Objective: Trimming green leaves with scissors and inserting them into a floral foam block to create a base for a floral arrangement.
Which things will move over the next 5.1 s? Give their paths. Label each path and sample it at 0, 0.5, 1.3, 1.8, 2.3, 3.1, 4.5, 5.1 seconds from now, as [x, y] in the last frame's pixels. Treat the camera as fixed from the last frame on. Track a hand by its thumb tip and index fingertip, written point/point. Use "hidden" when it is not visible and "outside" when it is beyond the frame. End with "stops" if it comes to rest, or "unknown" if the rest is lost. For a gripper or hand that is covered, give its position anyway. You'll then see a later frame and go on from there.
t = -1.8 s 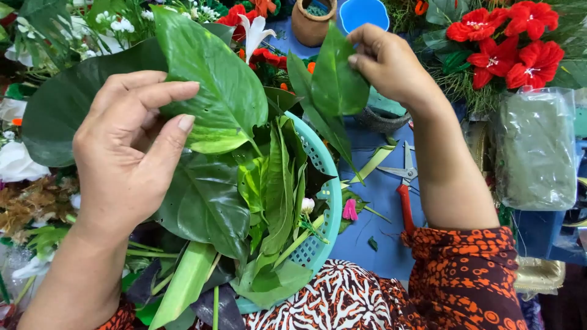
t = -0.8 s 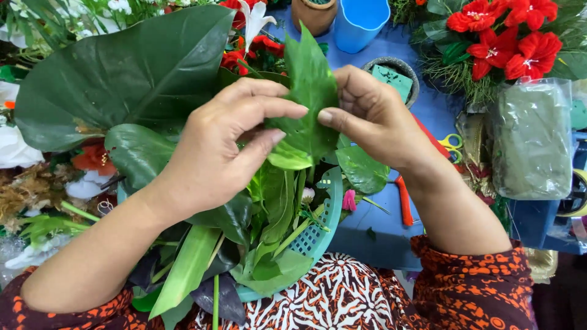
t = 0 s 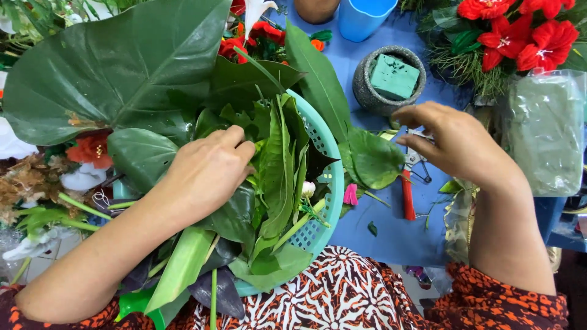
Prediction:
lime-green variegated leaf: [256, 149] [228, 118] [220, 140] [223, 133] stops
small glossy green leaf: hidden hidden hidden hidden hidden [275, 127] [393, 139] [385, 139]
bunch of long light green leaves: [278, 174] [278, 174] [295, 209] [298, 210] [301, 210] [288, 186] stops
left hand: [247, 167]/[239, 160] [203, 133]/[207, 128] [202, 131]/[226, 124] [250, 187]/[257, 186] [253, 168]/[255, 167] [253, 127]/[258, 101] [220, 143]/[231, 120] [36, 173]/[33, 175]
right hand: [398, 142]/[395, 119] [317, 147]/[305, 138] [312, 172]/[314, 166] [296, 167]/[307, 169] [298, 177]/[302, 161] [305, 117]/[301, 116] [410, 131]/[405, 112] [348, 158]/[345, 116]

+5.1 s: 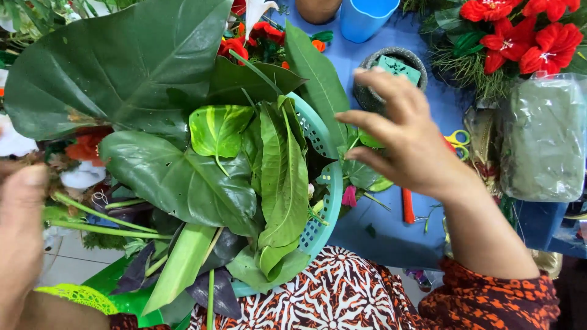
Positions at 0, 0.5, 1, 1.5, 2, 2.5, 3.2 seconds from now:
lime-green variegated leaf: [219, 130] [219, 130] [219, 130] [219, 130] [219, 130] [219, 130] [200, 167]
bunch of long light green leaves: [283, 183] [272, 192] [189, 161] [259, 213] [259, 213] [259, 213] [257, 242]
teal plastic basket of leaves: [240, 192] [240, 192] [240, 192] [240, 192] [240, 192] [246, 201] [223, 220]
pink bud with yellow flower sprig: [311, 191] [311, 191] [311, 191] [301, 194] [293, 196] [310, 114] [321, 10]
left hand: [35, 169]/[31, 170] [51, 219]/[45, 215] [102, 236]/[96, 197] [126, 231]/[110, 210] [142, 237]/[107, 260] [143, 238]/[138, 249] [115, 273]/[106, 265]
right hand: [346, 157]/[342, 115] [287, 174]/[277, 179] [271, 160]/[260, 150] [309, 208]/[318, 182] [312, 192]/[315, 191] [338, 108]/[334, 122] [340, 48]/[331, 45]

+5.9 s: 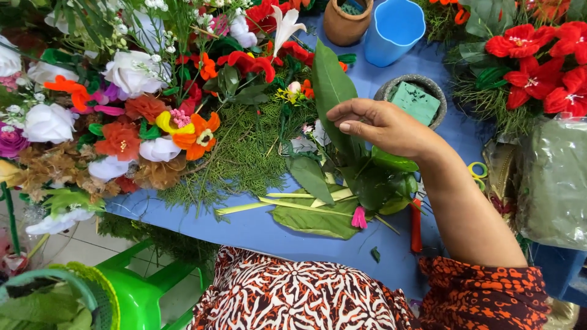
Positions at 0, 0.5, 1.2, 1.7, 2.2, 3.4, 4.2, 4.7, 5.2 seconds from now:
pink bud with yellow flower sprig: [293, 91] [293, 91] [293, 91] [293, 91] [293, 91] [331, 63] [327, 68] [320, 78] [339, 25]
red pipe-cleaner flowers with a white lily: [273, 53] [273, 53] [273, 53] [273, 53] [273, 53] [273, 53] [277, 40] [266, 16] [264, 18]
right hand: [341, 123]/[328, 112] [331, 127]/[317, 117] [361, 162]/[340, 138] [354, 198]/[342, 173] [324, 138]/[316, 119] [347, 66]/[337, 59] [332, 66]/[330, 52] [325, 73]/[328, 60] [353, 23]/[355, 22]

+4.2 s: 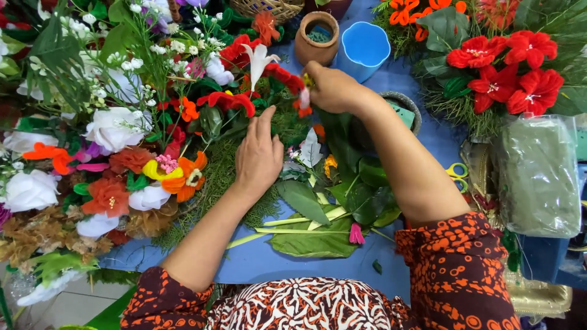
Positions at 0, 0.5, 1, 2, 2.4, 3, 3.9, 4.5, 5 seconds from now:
pink bud with yellow flower sprig: [305, 93] [298, 102] [310, 55] [214, 5] [214, 5] [214, 5] [214, 5] outside [258, 64]
red pipe-cleaner flowers with a white lily: [254, 80] [240, 62] [240, 66] [208, 60] [197, 56] [195, 54] [197, 51] [197, 50] [190, 48]
small orange flowers on green pipe-cleaner stems: hidden hidden [241, 26] [241, 26] [241, 26] [240, 19] [242, 18] [253, 9] [278, 60]
rust-orange fabric flower: [265, 27] [265, 27] [265, 27] [265, 27] [265, 27] [270, 16] [262, 5] outside [241, 32]
left hand: [275, 136]/[272, 108] [259, 129]/[264, 107] [259, 129]/[257, 106] [237, 124]/[232, 104] [224, 118]/[219, 97] [223, 116]/[217, 97] [225, 117]/[217, 96] [223, 116]/[215, 93] [220, 115]/[210, 90]
right hand: [309, 92]/[305, 79] [303, 97]/[304, 84] [324, 53]/[325, 51] [280, 63]/[281, 70] [259, 70]/[267, 59] [258, 54]/[257, 55] [258, 29]/[262, 26] [268, 11]/[274, 18] [284, 66]/[294, 36]

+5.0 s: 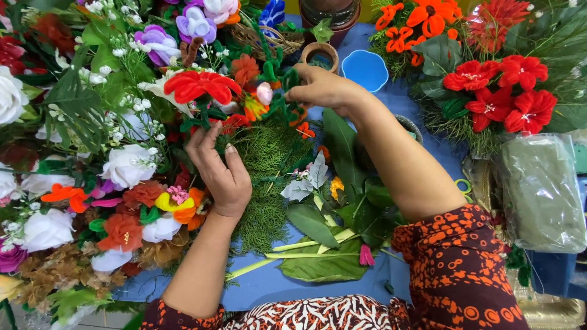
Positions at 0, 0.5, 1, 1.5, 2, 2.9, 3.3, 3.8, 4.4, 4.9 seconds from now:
pink bud with yellow flower sprig: [261, 96] [261, 104] [261, 104] [254, 78] [220, 54] [240, 83] stops
red pipe-cleaner flowers with a white lily: [199, 90] [193, 91] [177, 94] [180, 92] [184, 92] [188, 93] [188, 93] [203, 88] [241, 97] [251, 100]
small orange flowers on green pipe-cleaner stems: [283, 96] [292, 85] [284, 97] [278, 104] stops
rust-orange fabric flower: [245, 69] [246, 65] [246, 65] hidden hidden [261, 19] outside [172, 15] hidden hidden
left hand: [227, 148]/[218, 125] [226, 149]/[215, 126] [214, 150]/[205, 127] [216, 149]/[206, 126] [222, 148]/[210, 127] [224, 150]/[212, 128] [225, 150]/[212, 128] [235, 147]/[222, 126] [274, 151]/[260, 123] [300, 168]/[309, 155]
right hand: [286, 96]/[294, 66] [291, 62]/[300, 68] [312, 73]/[301, 68] [256, 80]/[246, 72] [243, 76]/[224, 33] [274, 25]/[283, 24] outside [225, 32]/[223, 21] [390, 179]/[383, 170] [372, 191]/[371, 183]

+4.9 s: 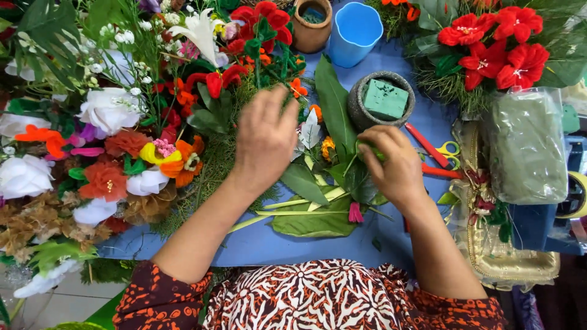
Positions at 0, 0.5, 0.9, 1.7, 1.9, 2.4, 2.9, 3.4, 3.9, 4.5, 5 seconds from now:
long dark green lance-shaped leaf: [335, 105] [335, 105] [335, 105] [335, 105] [335, 105] [335, 105] [335, 105] [339, 102] [329, 89] [285, 84] [280, 80]
gray stone pot with floral foam: [382, 102] [382, 102] [382, 102] [382, 102] [382, 102] [382, 102] [381, 103] [381, 101] [383, 102] [378, 103] [352, 110]
left hand: [288, 119]/[298, 105] [300, 142]/[291, 126] [324, 99]/[325, 76] unknown
right hand: [362, 145]/[360, 137] [377, 132]/[394, 117] [367, 147]/[371, 137] [248, 291]/[241, 289] [259, 307]/[242, 299] [373, 134]/[375, 126] [368, 132]/[405, 96] [375, 129]/[412, 112] [370, 132]/[428, 86] [360, 132]/[409, 81] [386, 123]/[398, 94]

